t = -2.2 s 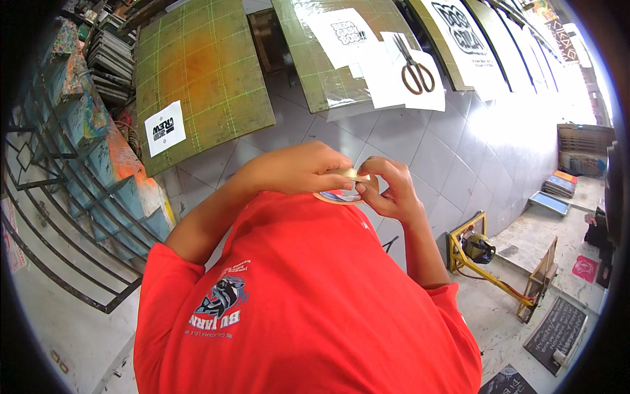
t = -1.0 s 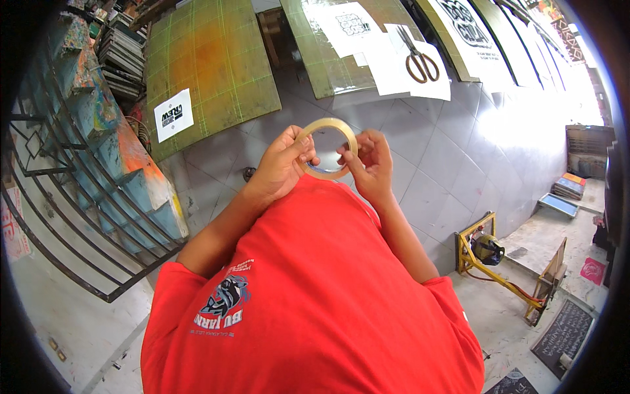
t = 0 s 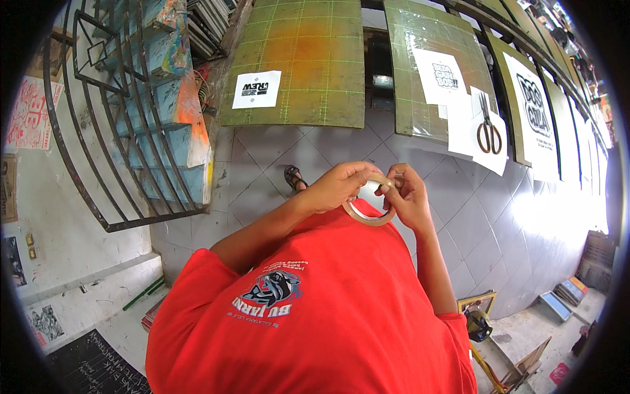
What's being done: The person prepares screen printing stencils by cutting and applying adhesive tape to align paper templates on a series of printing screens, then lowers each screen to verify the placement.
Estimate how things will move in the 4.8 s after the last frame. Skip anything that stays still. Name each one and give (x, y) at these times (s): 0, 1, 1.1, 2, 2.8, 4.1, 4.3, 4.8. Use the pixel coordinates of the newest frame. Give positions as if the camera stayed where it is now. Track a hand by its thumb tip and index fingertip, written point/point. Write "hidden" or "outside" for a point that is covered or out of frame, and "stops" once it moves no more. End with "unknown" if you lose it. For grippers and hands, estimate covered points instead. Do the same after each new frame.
left hand: (371, 175)/(381, 179) (348, 161)/(352, 173) (345, 161)/(351, 173) (358, 168)/(367, 177) (358, 169)/(364, 178) (369, 165)/(373, 178) (371, 164)/(374, 178) (367, 161)/(371, 162)
right hand: (383, 187)/(388, 179) (367, 180)/(371, 175) (367, 182)/(371, 176) (381, 188)/(382, 179) (376, 189)/(380, 180) (391, 190)/(391, 180) (395, 185)/(390, 179) (401, 175)/(400, 176)

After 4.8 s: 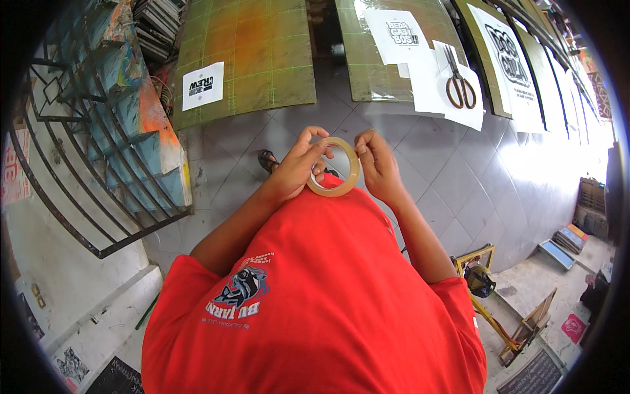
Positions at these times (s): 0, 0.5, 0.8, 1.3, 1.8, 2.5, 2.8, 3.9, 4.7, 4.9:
roll of clear yellowish tape: (332, 167) (323, 165) (322, 164) (333, 150) (327, 146) (341, 156) (337, 169) (343, 185) (351, 185) (352, 185)
left hand: (322, 138)/(328, 138) (321, 142)/(327, 146) (319, 143)/(328, 143) (313, 144)/(331, 137) (306, 134)/(309, 119) (335, 187)/(338, 140) (322, 195)/(338, 184) (324, 191)/(322, 203) (341, 174)/(338, 177) (342, 171)/(339, 175)
right hand: (361, 147)/(360, 148) (364, 140)/(358, 146) (369, 140)/(362, 144) (383, 129)/(379, 130) (364, 141)/(360, 142) (365, 132)/(350, 120) (355, 146)/(342, 138) (359, 188)/(350, 176) (347, 190)/(349, 178) (347, 186)/(352, 179)

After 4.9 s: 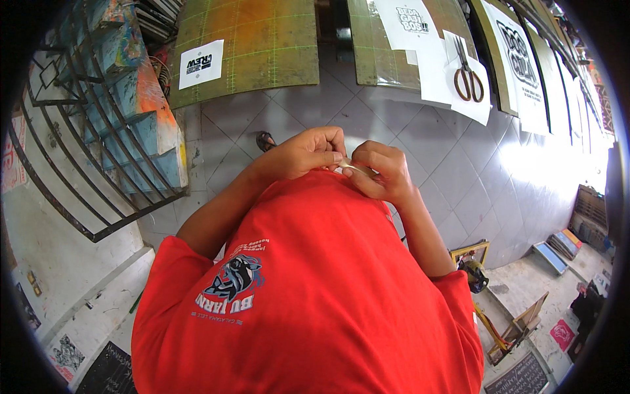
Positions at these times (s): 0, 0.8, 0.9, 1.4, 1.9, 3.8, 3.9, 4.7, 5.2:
roll of clear yellowish tape: (354, 170) (347, 165) (346, 165) (341, 168) (340, 165) (351, 153) (350, 155) (354, 149) (337, 286)
left hand: (344, 156)/(341, 159) (341, 152)/(338, 152) (341, 153)/(339, 153) (341, 152)/(337, 154) (341, 146)/(337, 151) (356, 141)/(353, 137) (358, 142)/(357, 137) (361, 147)/(367, 145) (284, 383)/(304, 364)
right hand: (348, 172)/(354, 165) (354, 167)/(355, 162) (353, 169)/(353, 163) (358, 164)/(354, 155) (357, 157)/(359, 153) (413, 123)/(408, 123) (411, 124)/(407, 124) (440, 134)/(429, 130) (509, 393)/(517, 391)

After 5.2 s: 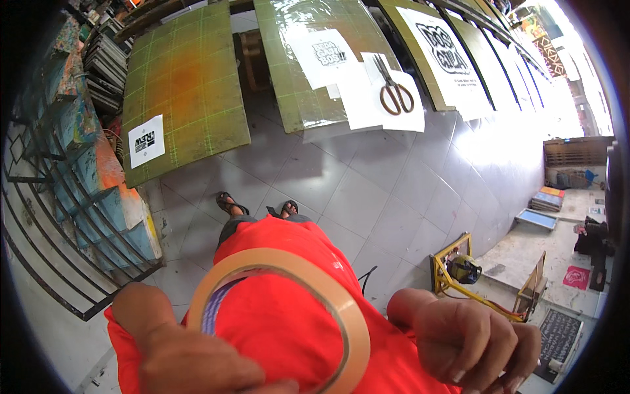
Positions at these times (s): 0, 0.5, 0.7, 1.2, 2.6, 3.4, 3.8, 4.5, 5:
roll of clear yellowish tape: (279, 330) (278, 213) (238, 202) (210, 203) (234, 206) (244, 213) (243, 214) (252, 209) (258, 204)
left hand: outside (263, 232)/(262, 228) (237, 201)/(238, 202) (208, 197)/(210, 199) (229, 193)/(240, 191) (236, 202)/(248, 199) (235, 204)/(246, 202) (246, 200)/(258, 196) (251, 197)/(262, 195)
right hand: (495, 389)/(504, 385) (480, 380)/(490, 369) (403, 218)/(433, 208) (328, 127)/(337, 135) (301, 235)/(298, 233) (298, 236)/(291, 233) (305, 236)/(298, 233) (340, 204)/(346, 194) (304, 223)/(290, 218)

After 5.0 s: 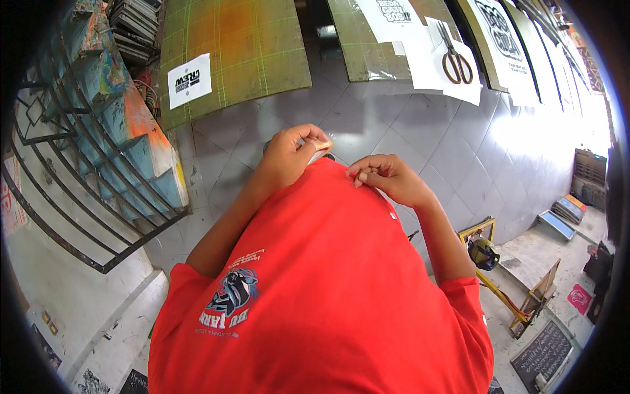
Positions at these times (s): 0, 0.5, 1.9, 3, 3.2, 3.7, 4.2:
roll of clear yellowish tape: (317, 151) (317, 153) (306, 160) (160, 89) (183, 77) (179, 85) (320, 37)
short strip of clear tape: hidden hidden hidden (199, 87) (216, 83) hidden hidden
left hand: (311, 143)/(322, 142) (310, 147)/(322, 144) (310, 161)/(312, 152) (168, 111)/(166, 100) (190, 93)/(189, 84) (154, 104)/(149, 79) (405, 30)/outside
right hand: (365, 175)/(350, 169) (389, 206)/(386, 210) (329, 148)/(325, 125) (226, 91)/(228, 81) (244, 81)/(246, 76) (261, 53)/(262, 62) unknown

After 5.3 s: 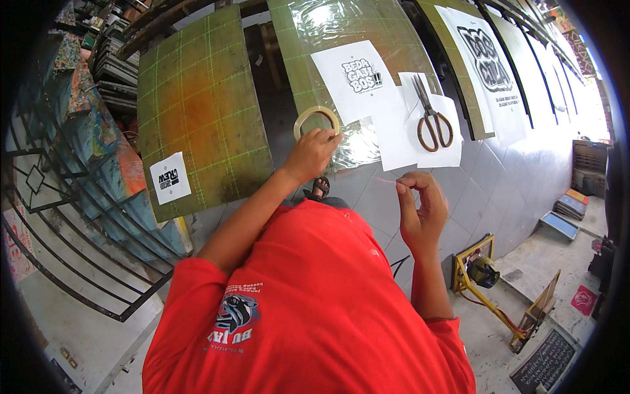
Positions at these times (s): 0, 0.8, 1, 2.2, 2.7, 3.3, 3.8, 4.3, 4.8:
short strip of clear tape: (388, 181) (320, 179) (270, 185) (198, 177) (196, 173) (206, 165) (205, 165) (201, 167) (200, 168)
left hand: (330, 150)/(342, 136) (300, 159)/(311, 174) (260, 180)/(262, 188) (188, 201)/(174, 182) (196, 195)/(178, 172) (186, 190)/(177, 167) (186, 190)/(180, 167) (189, 189)/(184, 167) (191, 189)/(190, 168)
right hand: (399, 185)/(404, 184) (332, 186)/(327, 183) (285, 194)/(277, 191) (198, 174)/(207, 163) (195, 166)/(204, 164) (207, 164)/(214, 156) (204, 165)/(211, 150) (197, 165)/(205, 151) (196, 159)/(204, 154)

